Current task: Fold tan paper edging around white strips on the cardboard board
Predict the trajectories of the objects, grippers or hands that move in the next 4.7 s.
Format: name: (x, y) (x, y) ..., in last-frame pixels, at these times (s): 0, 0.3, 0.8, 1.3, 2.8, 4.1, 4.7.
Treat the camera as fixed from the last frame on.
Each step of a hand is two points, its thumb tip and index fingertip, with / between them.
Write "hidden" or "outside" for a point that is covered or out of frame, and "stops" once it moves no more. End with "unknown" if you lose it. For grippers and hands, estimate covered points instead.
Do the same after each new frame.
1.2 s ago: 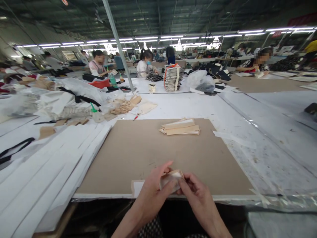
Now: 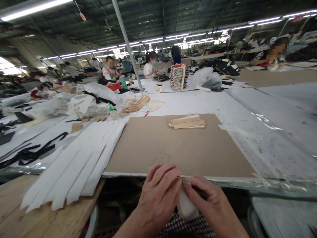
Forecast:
white strip with tan paper edging: (186, 204) (188, 211) (189, 209) (186, 203) (190, 208) (188, 200) (188, 198)
left hand: (178, 185)/(186, 180) (180, 187)/(189, 184) (171, 180)/(178, 179) (180, 184)/(178, 174) (175, 185)/(183, 186) (180, 182)/(178, 188) (181, 182)/(179, 188)
right hand: (184, 186)/(179, 192) (184, 188)/(184, 199) (183, 186)/(183, 194) (184, 185)/(183, 195) (184, 187)/(182, 193) (188, 185)/(182, 182) (189, 182)/(185, 181)

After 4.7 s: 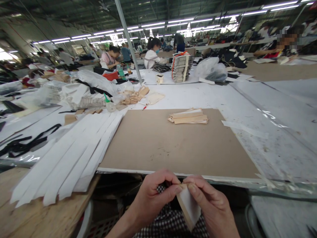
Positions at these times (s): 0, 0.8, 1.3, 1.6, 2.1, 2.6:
white strip with tan paper edging: (189, 206) (189, 207) (183, 200) (182, 200) (186, 201) (198, 219)
left hand: (182, 187)/(179, 193) (182, 184)/(183, 191) (181, 183)/(181, 187) (182, 180)/(180, 185) (188, 193)/(187, 189) (204, 200)/(200, 201)
right hand: (190, 186)/(186, 185) (188, 190)/(185, 185) (187, 193)/(184, 187) (185, 194)/(183, 188) (191, 193)/(190, 186) (212, 199)/(207, 194)

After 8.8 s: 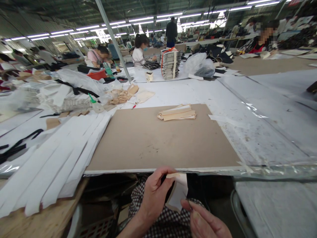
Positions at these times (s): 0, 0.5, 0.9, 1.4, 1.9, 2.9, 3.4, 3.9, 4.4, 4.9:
white strip with tan paper edging: (177, 192) (179, 188) (183, 190) (173, 179) (170, 163) stops
left hand: (174, 176)/(176, 175) (178, 176)/(176, 170) (182, 178)/(179, 170) (173, 169)/(170, 159) (159, 148)/(160, 145) (165, 146)/(166, 146) (165, 144)/(167, 145) (166, 146)/(168, 146) (162, 141)/(164, 141) (165, 145)/(166, 146)

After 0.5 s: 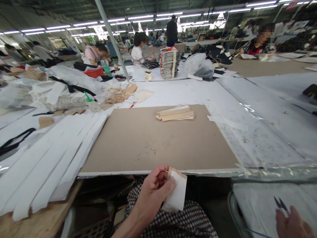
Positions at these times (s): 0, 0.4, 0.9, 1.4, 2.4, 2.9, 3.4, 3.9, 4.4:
white strip with tan paper edging: (177, 192) (181, 194) (171, 183) (168, 165) stops
left hand: (176, 180)/(174, 173) (181, 182)/(177, 173) (171, 172)/(168, 161) (157, 150)/(157, 146) (163, 147)/(164, 147) (163, 146)/(165, 147) (164, 147)/(166, 147) (160, 142)/(162, 142) (163, 147)/(164, 147)

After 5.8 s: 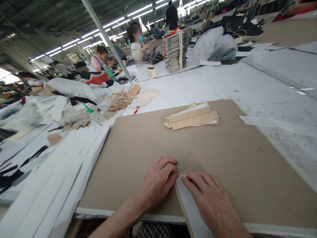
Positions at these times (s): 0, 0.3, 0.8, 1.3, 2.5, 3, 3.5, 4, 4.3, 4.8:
left hand: (176, 174)/(176, 177) (175, 172)/(177, 176) (174, 171)/(176, 176) (176, 175)/(180, 174) (175, 177)/(179, 171) (179, 176)/(180, 177) (179, 183)/(181, 176) (175, 177)/(177, 174) (175, 180)/(178, 175) (173, 182)/(178, 175)
right hand: (194, 189)/(183, 180) (195, 190)/(181, 178) (192, 189)/(179, 175) (192, 190)/(181, 176) (194, 186)/(183, 178) (194, 186)/(184, 178) (195, 187)/(184, 177) (195, 188)/(184, 175) stops

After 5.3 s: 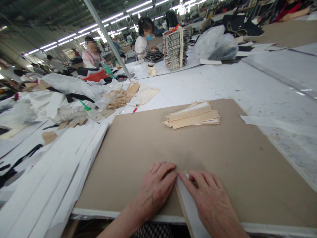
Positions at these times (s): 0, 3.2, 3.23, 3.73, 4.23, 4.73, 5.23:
white strip with tan paper edging: (189, 208) hidden hidden hidden hidden hidden outside

